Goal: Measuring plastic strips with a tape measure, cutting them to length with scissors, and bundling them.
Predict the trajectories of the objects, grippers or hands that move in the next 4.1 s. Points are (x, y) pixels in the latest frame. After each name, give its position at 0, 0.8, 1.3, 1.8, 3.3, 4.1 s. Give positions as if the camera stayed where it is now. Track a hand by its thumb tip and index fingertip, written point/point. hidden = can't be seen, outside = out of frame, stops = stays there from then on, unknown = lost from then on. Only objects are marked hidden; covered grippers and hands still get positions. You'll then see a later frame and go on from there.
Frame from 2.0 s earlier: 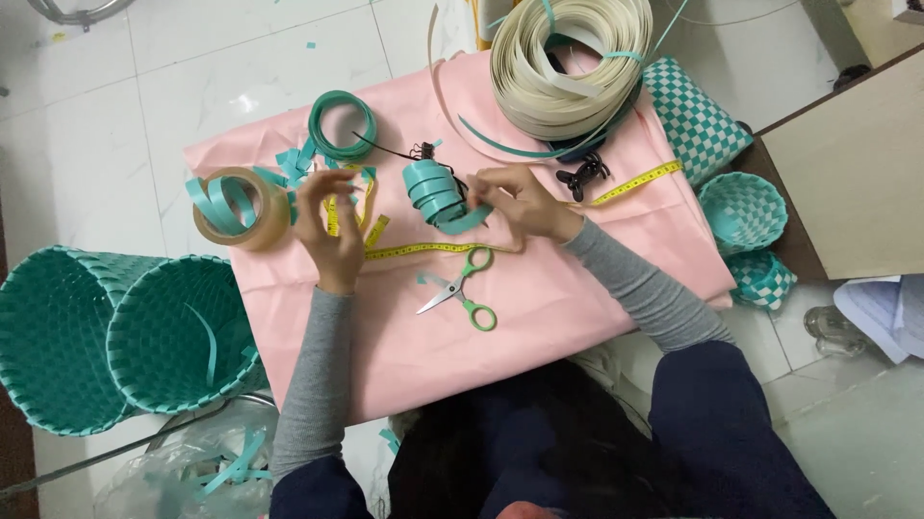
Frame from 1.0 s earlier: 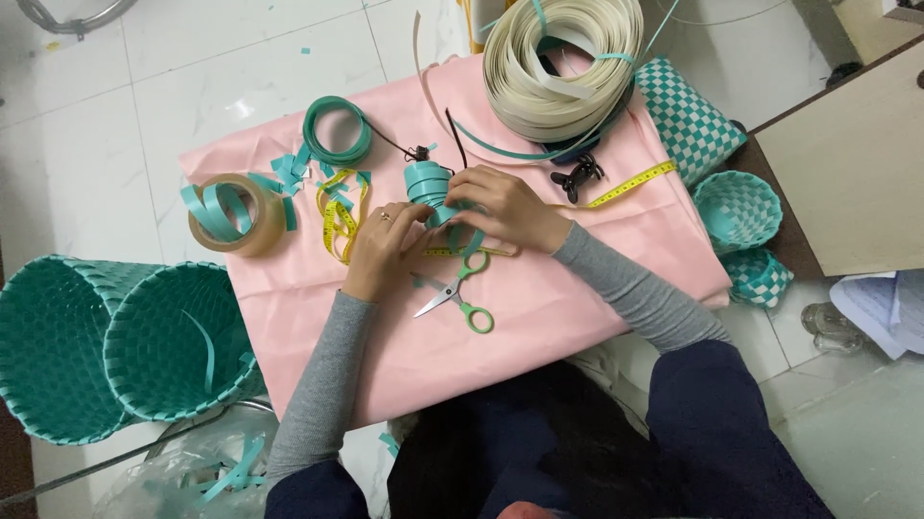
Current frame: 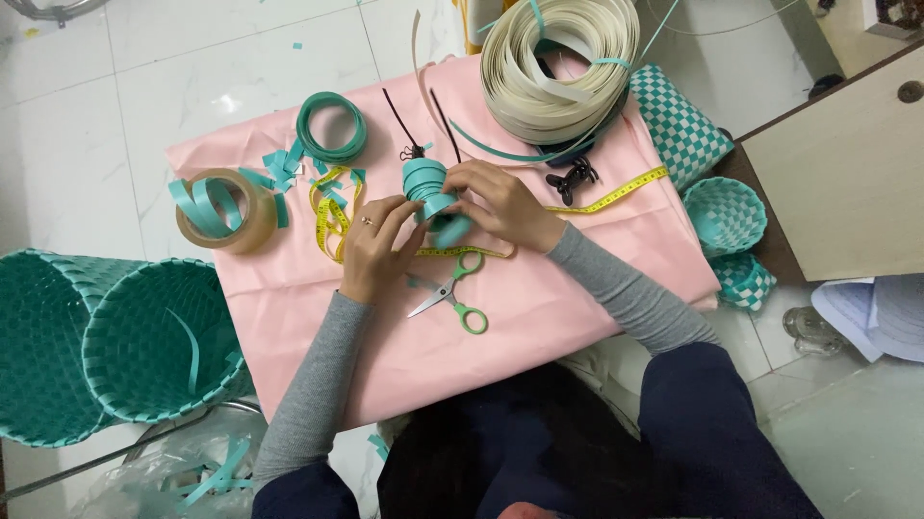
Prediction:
left hand: (426, 220)/(422, 200) (376, 213)/(379, 199) (311, 180)/(286, 163) (412, 220)/(426, 232) (339, 189)/(328, 193) (219, 192)/(211, 185)
right hand: (449, 203)/(443, 190) (462, 186)/(451, 177) (463, 183)/(457, 172) (468, 190)/(453, 180) (446, 232)/(458, 222) (457, 216)/(460, 205)

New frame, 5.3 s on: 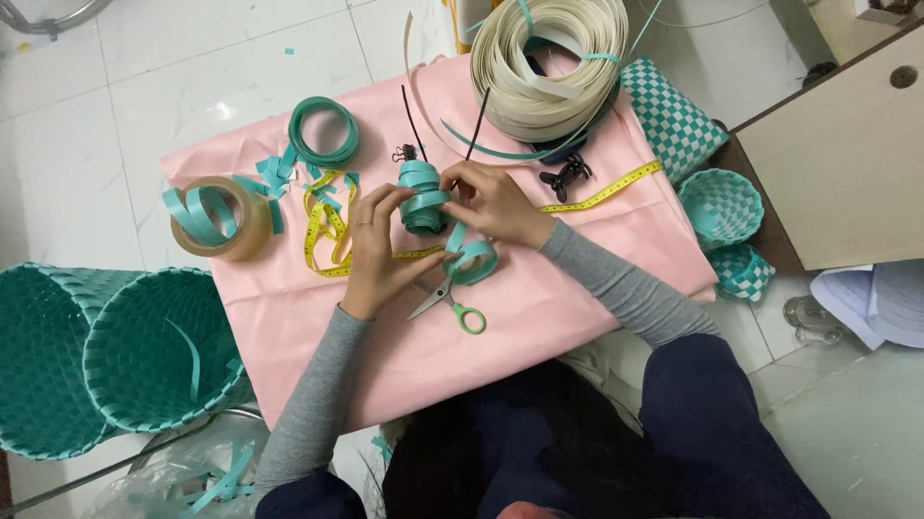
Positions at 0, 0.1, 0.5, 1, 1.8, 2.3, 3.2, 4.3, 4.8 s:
coiled bundle of teal plastic strips with black tie: (422, 198) (421, 198) (423, 197) (421, 188) (422, 183) (426, 187) (438, 195) (443, 195) (439, 177)
left hand: (451, 250)/(412, 190) (451, 247)/(411, 189) (381, 223)/(372, 195) (292, 192)/(258, 180) (106, 284)/(24, 276) (380, 304)/(376, 224) (437, 311)/(453, 274) (390, 254)/(396, 206) (259, 248)/(286, 264)
right hand: (443, 207)/(440, 188) (444, 207)/(441, 188) (449, 195)/(447, 180) (465, 179)/(457, 162) (464, 181)/(459, 167) (454, 183)/(450, 158) (465, 227)/(466, 222) (453, 194)/(448, 170) (466, 177)/(464, 161)

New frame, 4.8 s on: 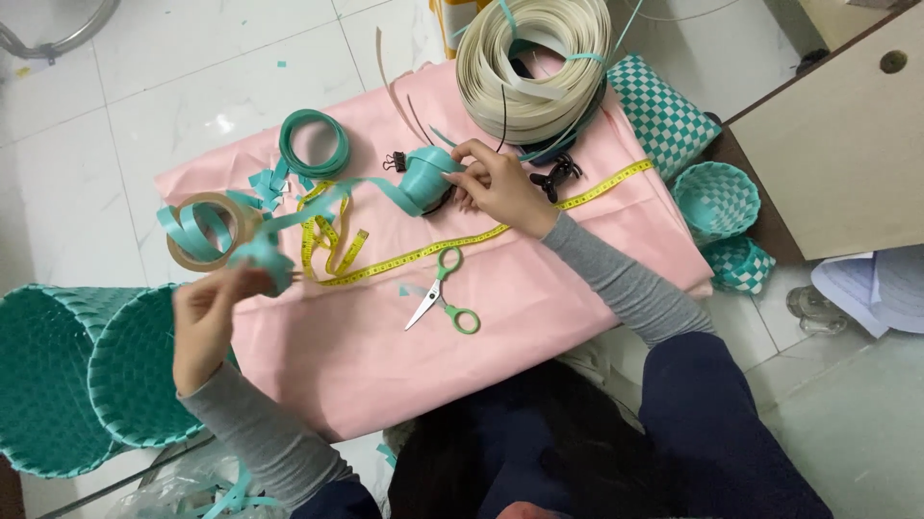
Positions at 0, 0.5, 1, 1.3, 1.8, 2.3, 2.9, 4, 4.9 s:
coiled bundle of teal plastic strips with black tie: (426, 180) (424, 193) (421, 204) (417, 202) (403, 191) (431, 179) (469, 180) (441, 169) (404, 172)
left hand: (248, 259)/(277, 274) (410, 209)/(402, 163) (386, 189)/(390, 171) (342, 182)/(348, 173) (274, 187)/(276, 169) (170, 199)/(151, 186) (111, 220)/(72, 217) (374, 228)/(335, 171) (397, 222)/(383, 164)
right hand: (454, 180)/(451, 163) (438, 185)/(450, 184) (438, 184)/(454, 189) (436, 184)/(459, 189) (454, 159)/(477, 169) (519, 96)/(532, 119) (529, 88)/(534, 116) (482, 182)/(465, 137) (414, 214)/(424, 133)

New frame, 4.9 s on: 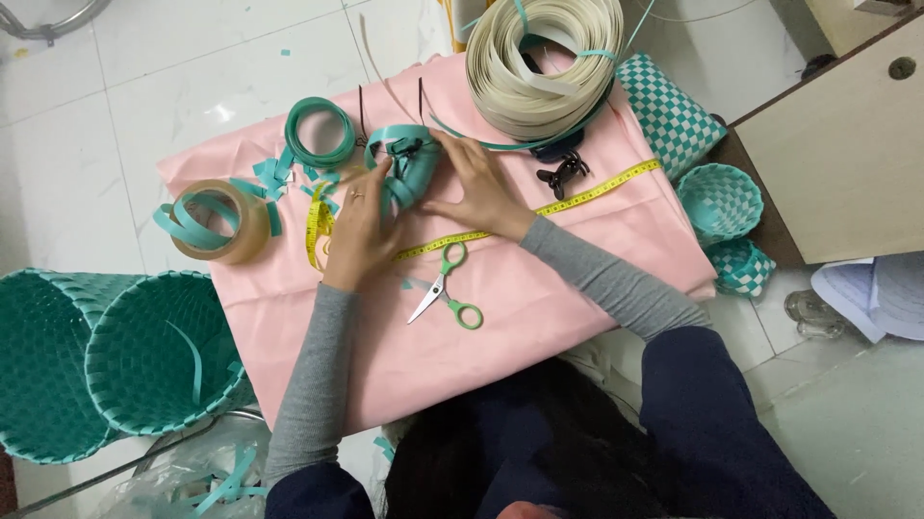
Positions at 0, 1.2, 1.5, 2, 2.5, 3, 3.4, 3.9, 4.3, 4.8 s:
coiled bundle of teal plastic strips with black tie: (409, 167) (409, 213) (416, 217) (427, 221) (426, 223) (424, 224) (409, 218) (395, 223) (308, 205) (360, 218)
left hand: (400, 217)/(388, 159) (437, 242)/(365, 161) (441, 249)/(376, 156) (392, 251)/(356, 156) (451, 263)/(392, 175) (435, 263)/(403, 193) (410, 247)/(390, 188) (388, 230)/(373, 180) (299, 211)/(273, 189) (338, 218)/(333, 189)
right hand: (418, 210)/(429, 129) (437, 223)/(419, 196) (435, 241)/(411, 182) (441, 252)/(429, 188) (429, 247)/(428, 190) (422, 258)/(419, 192) (418, 250)/(408, 183) (422, 210)/(423, 207) (453, 182)/(456, 190) (483, 152)/(468, 134)

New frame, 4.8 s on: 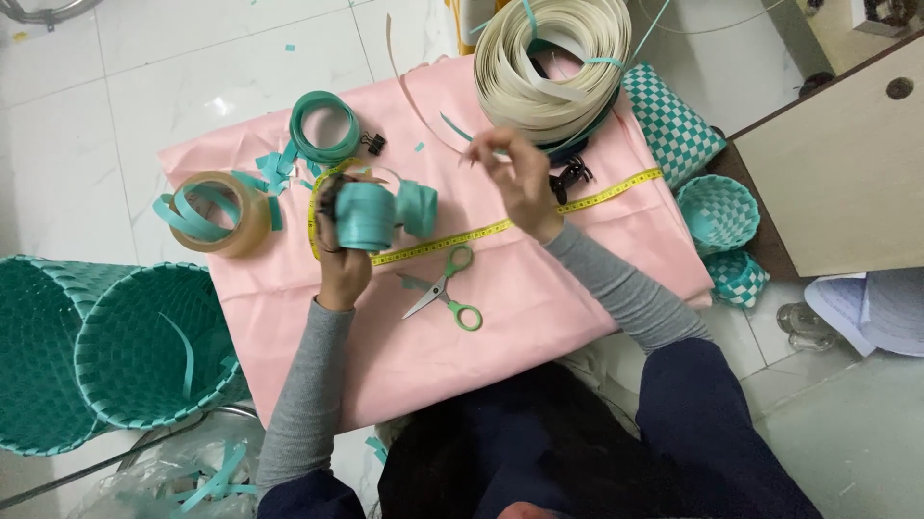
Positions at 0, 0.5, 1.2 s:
coiled bundle of teal plastic strips with black tie: (365, 215) (420, 241) (365, 212)
left hand: (343, 214)/(340, 185) (390, 225)/(387, 192) (358, 226)/(351, 172)
right hand: (491, 153)/(476, 135) (442, 205)/(440, 184) (456, 212)/(456, 211)

